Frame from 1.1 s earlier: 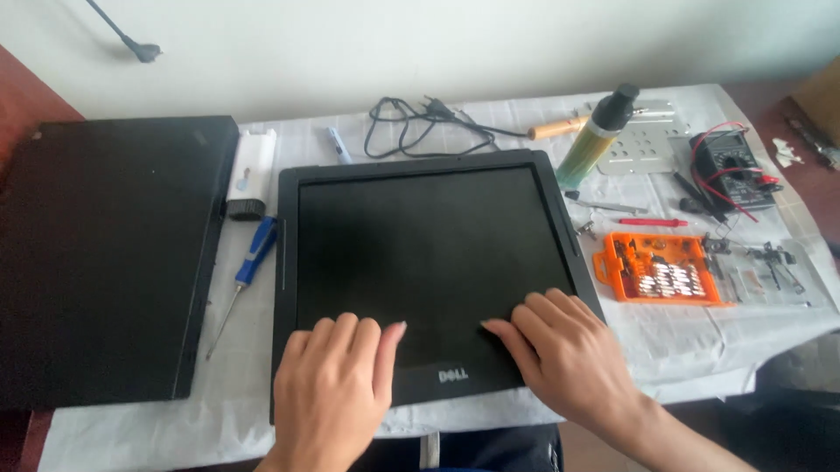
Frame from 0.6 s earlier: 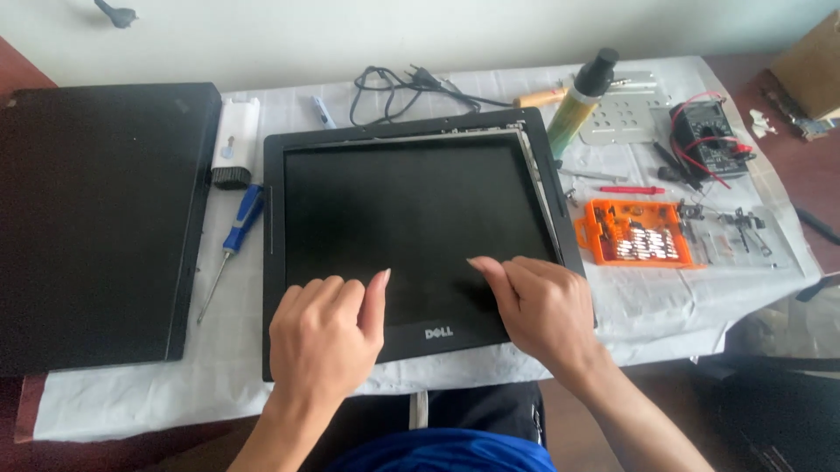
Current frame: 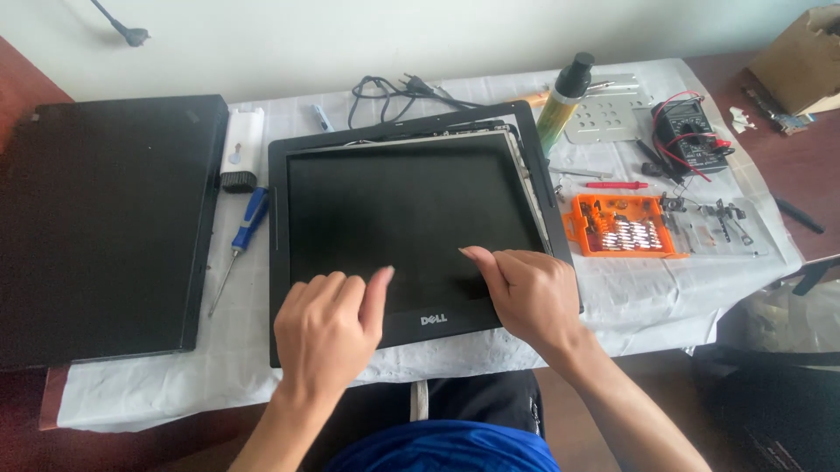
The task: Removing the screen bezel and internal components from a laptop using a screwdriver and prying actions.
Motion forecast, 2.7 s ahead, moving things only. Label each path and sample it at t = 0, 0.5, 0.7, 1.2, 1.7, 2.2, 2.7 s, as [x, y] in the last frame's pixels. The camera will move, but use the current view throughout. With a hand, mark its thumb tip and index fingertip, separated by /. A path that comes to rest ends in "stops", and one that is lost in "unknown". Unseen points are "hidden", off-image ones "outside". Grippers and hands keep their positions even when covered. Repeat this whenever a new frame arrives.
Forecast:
black Dell screen bezel: [417, 229] [417, 234] [416, 236] [412, 236] [434, 200] [409, 212] [406, 203]
left hand: [391, 276]/[361, 316] [408, 282]/[380, 315] [410, 281]/[379, 319] [404, 287]/[387, 306] [412, 290]/[390, 316] [405, 287]/[391, 303] [414, 285]/[391, 313]
right hand: [471, 252]/[515, 295] [465, 256]/[518, 290] [455, 265]/[498, 290] [414, 282]/[443, 306] [413, 292]/[448, 318] stops

